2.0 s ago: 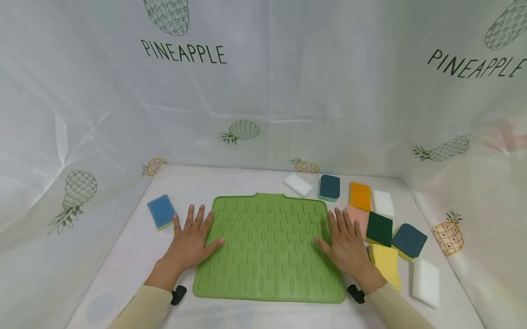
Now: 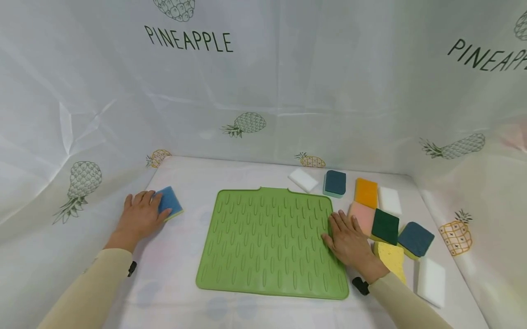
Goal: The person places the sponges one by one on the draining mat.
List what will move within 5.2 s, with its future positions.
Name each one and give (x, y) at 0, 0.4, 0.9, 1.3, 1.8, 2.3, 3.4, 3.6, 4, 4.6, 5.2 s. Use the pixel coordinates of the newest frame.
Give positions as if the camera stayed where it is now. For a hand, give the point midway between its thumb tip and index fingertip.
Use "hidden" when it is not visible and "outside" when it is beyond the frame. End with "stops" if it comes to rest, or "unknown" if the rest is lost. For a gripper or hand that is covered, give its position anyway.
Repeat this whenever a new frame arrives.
light blue sponge: (169, 203) (168, 201) (170, 201) (171, 199) (180, 193) (204, 197) (230, 207) stops
left hand: (161, 204) (160, 201) (161, 203) (163, 203) (173, 196) (200, 198) (229, 207) (230, 207) (230, 206) (223, 198) (209, 210)

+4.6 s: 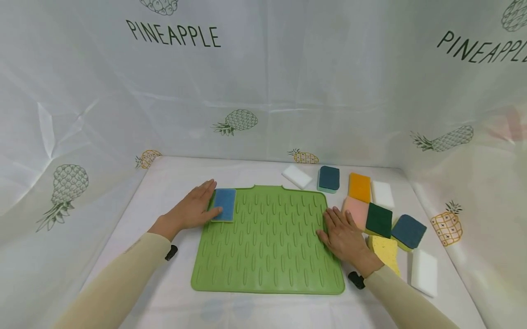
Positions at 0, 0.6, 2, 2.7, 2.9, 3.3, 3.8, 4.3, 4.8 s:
left hand: (217, 198) (202, 210) (207, 229) stops

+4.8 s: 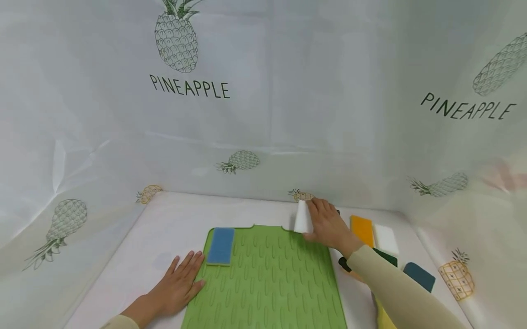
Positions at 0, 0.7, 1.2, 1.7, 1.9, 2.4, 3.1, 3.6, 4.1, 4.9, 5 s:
white sponge: (304, 218) (291, 233) (276, 237) (263, 237) (258, 237) (248, 243) stops
right hand: (307, 220) (293, 235) (278, 240) (264, 240) (260, 240) (250, 245) (247, 248) (246, 248) (245, 248) (264, 235) (275, 230)

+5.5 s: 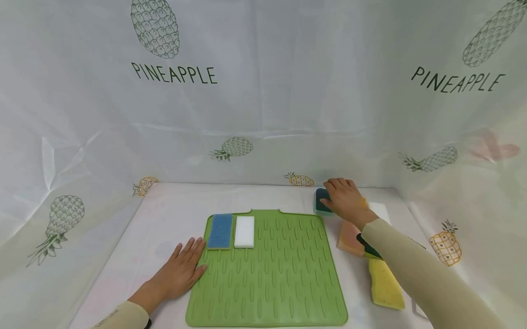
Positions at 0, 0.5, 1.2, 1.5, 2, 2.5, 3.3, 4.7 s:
dark teal sponge: (324, 202) (324, 201) (326, 201) (325, 201) (322, 199) (313, 204) (291, 213) (267, 229)
right hand: (326, 195) (333, 202) (333, 203) (333, 203) (330, 202) (318, 207) (295, 216) (268, 231)

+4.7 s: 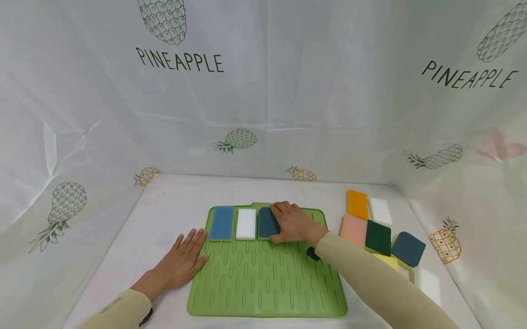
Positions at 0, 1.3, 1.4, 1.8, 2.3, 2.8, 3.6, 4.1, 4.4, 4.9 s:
right hand: (270, 224) (272, 221) (275, 218) (306, 203) (363, 199) (371, 207) (368, 205) (369, 206) (367, 201) (354, 201)

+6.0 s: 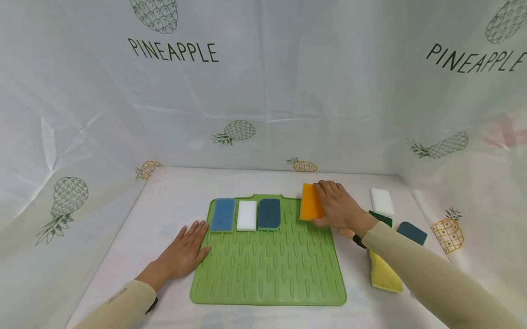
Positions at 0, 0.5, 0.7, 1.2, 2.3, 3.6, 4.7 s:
orange sponge: (311, 203) (298, 210) (296, 211) stops
right hand: (317, 204) (301, 210) (299, 212) (297, 213) (296, 212) (387, 198) (395, 204)

